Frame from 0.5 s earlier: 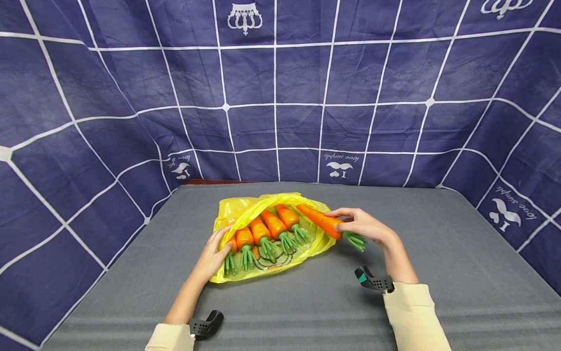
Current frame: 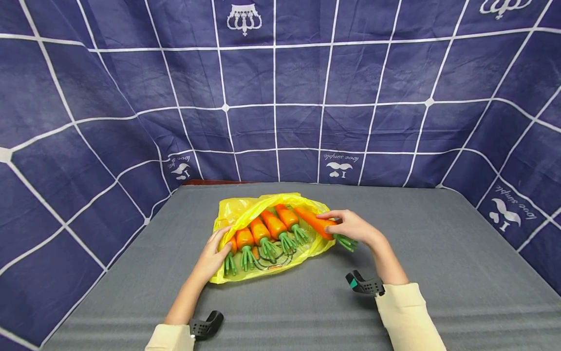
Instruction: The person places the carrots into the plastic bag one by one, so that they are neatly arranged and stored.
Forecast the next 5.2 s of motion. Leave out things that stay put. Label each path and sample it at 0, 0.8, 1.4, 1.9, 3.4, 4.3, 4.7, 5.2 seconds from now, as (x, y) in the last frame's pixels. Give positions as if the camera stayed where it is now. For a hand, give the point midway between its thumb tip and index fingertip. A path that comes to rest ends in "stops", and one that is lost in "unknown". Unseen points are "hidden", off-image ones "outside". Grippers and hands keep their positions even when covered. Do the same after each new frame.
orange toy carrot with green leaves: (319, 225) (309, 223) (301, 215) (300, 212) (300, 212) (299, 215) (301, 221) (303, 221)
right hand: (320, 227) (306, 227) (298, 220) (296, 215) (296, 215) (299, 216) (300, 225) (304, 226)

